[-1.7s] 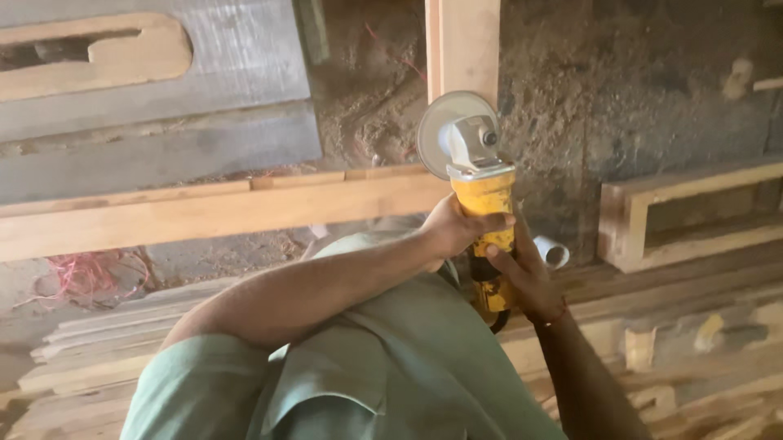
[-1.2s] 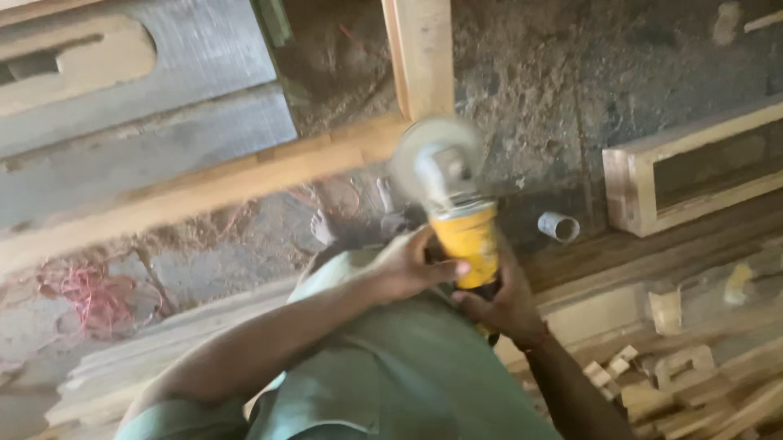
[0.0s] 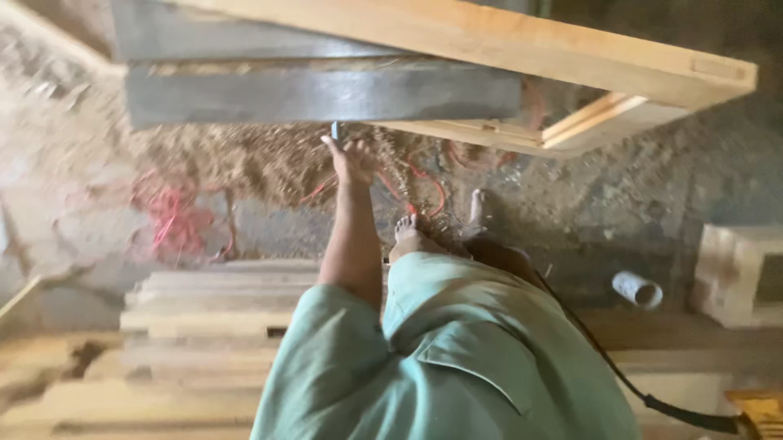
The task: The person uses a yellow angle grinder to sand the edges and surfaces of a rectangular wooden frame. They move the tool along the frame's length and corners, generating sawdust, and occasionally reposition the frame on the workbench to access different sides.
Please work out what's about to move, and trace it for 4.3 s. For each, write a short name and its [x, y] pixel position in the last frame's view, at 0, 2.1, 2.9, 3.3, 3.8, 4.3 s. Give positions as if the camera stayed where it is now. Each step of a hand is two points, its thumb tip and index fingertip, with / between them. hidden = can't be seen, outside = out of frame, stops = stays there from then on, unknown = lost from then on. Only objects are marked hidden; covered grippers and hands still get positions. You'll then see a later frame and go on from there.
yellow angle grinder: [759, 413] outside [731, 154] [753, 156] [758, 154] [770, 33]
left hand: [339, 118]/[351, 121] [493, 154]/[497, 134] [756, 155]/[745, 154] [779, 157]/[758, 151] outside/[767, 150] outside/[782, 39]
right hand: outside/[774, 357] [774, 251]/outside [759, 199]/[759, 144] [777, 197]/[768, 143] outside outside/[782, 27]

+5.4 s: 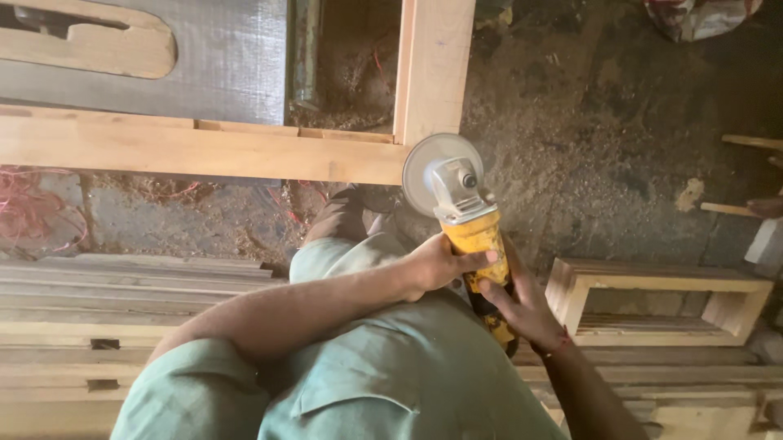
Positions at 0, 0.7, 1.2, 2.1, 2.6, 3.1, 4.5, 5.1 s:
yellow angle grinder: [473, 238] outside [502, 9] outside outside outside [407, 234] [495, 242]
left hand: [495, 253]/[492, 237] outside/[518, 3] [525, 10]/[518, 9] outside outside outside [436, 250]/[438, 236] [517, 265]/[508, 234]
right hand: [483, 278]/[493, 226] [498, 39]/outside [507, 47]/[518, 4] [472, 16]/outside [362, 16]/outside [516, 37]/outside [433, 285]/[441, 223] [499, 289]/[506, 247]

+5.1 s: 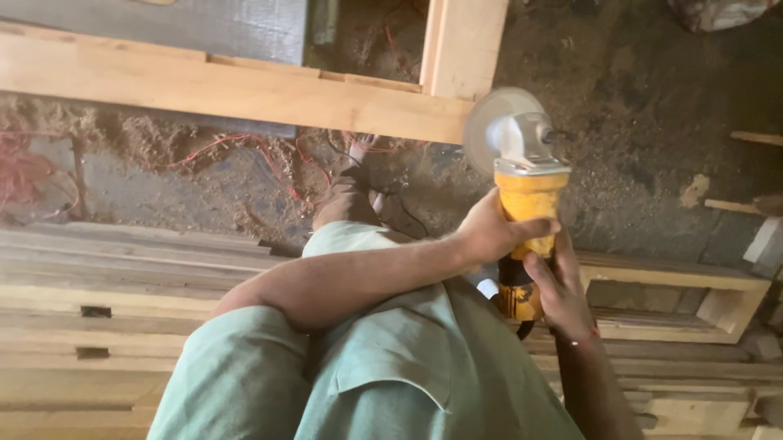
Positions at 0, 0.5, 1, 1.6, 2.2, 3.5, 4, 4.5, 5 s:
yellow angle grinder: [527, 205] [302, 160] [512, 204] [499, 209] [501, 207] [524, 85] outside outside outside
left hand: [553, 228]/[540, 198] [332, 168]/[339, 149] [533, 224]/[528, 203] [527, 231]/[521, 210] [522, 230]/[519, 214] [552, 87]/[540, 91] outside outside outside
right hand: [529, 254]/[537, 212] [342, 213]/[339, 143] [513, 250]/[521, 205] [510, 256]/[527, 210] [504, 259]/[519, 210] [529, 133]/[528, 86] outside [554, 20]/outside [570, 43]/[579, 1]

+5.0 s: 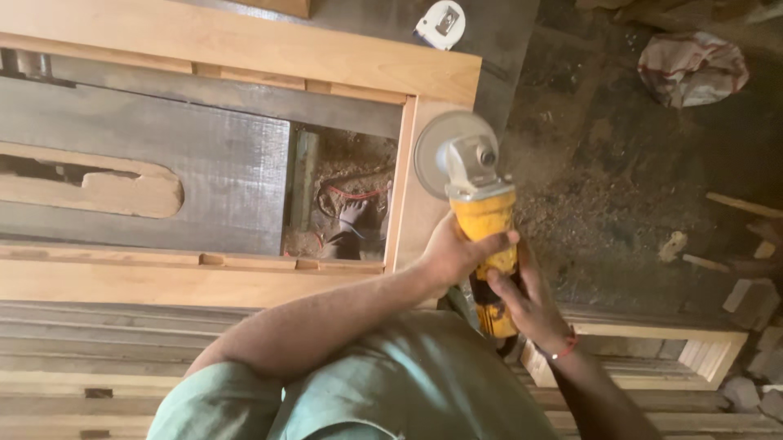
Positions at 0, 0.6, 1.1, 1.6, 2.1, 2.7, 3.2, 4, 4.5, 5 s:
yellow angle grinder: [482, 218] [473, 172] [491, 166] [469, 190] [455, 320] [287, 355] outside outside outside outside
left hand: [511, 227]/[500, 206] [485, 182]/[483, 165] [506, 175]/[500, 162] [484, 198]/[482, 184] [473, 327]/[473, 303] [296, 363]/[309, 337] outside outside outside outside
right hand: [490, 265]/[500, 219] [475, 225]/[485, 179] [493, 218]/[498, 171] [469, 241]/[492, 198] [451, 370]/[470, 316] [293, 403]/[302, 346] outside outside outside outside

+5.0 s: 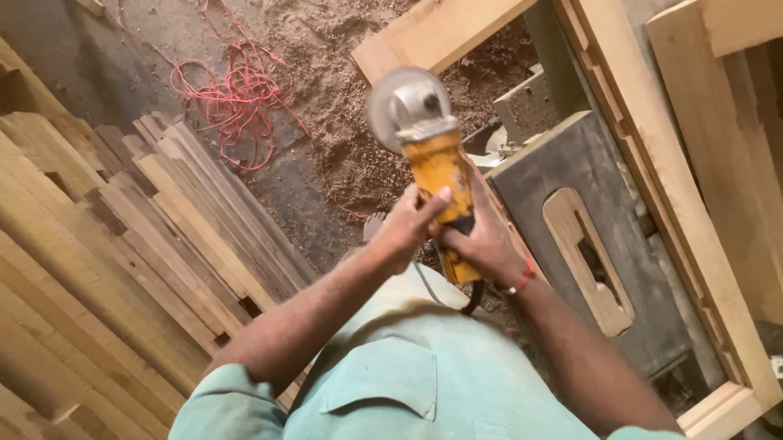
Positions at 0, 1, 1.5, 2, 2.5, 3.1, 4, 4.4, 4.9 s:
yellow angle grinder: [437, 171] [441, 180] [433, 178] [512, 13] [621, 109] [688, 326] outside outside [531, 373]
long rectangular wooden frame: [691, 208] [691, 208] [691, 208] [691, 208] [554, 228] [556, 266] [552, 321] [525, 292] [504, 250]
left hand: [448, 192]/[449, 185] [459, 190]/[453, 160] [451, 196]/[452, 177] [432, 152]/[440, 76] [402, 145]/[417, 52] [388, 137]/[403, 56] [434, 239]/[457, 172] [392, 152]/[407, 73] [397, 172]/[424, 127]
right hand: [436, 232]/[464, 159] [440, 236]/[466, 158] [426, 237]/[456, 172] [486, 54]/[533, 14] [585, 132]/[621, 121] [666, 327]/[685, 332] outside outside [494, 391]/[531, 382]

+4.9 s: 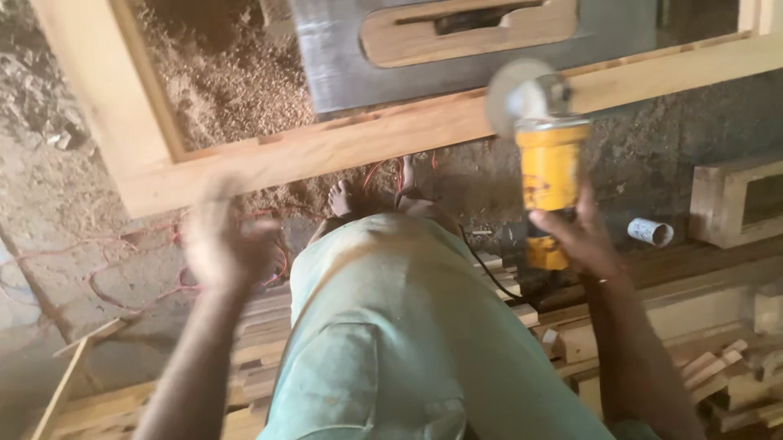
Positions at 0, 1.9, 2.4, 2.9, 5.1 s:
yellow angle grinder: [548, 165] outside outside outside outside
long rectangular wooden frame: [404, 132] [717, 3] outside hidden [499, 135]
left hand: [272, 213]/[229, 174] [589, 78]/outside outside unknown
right hand: [536, 217]/[561, 167] outside outside/[772, 246] [777, 269]/[762, 251] [767, 300]/[751, 280]

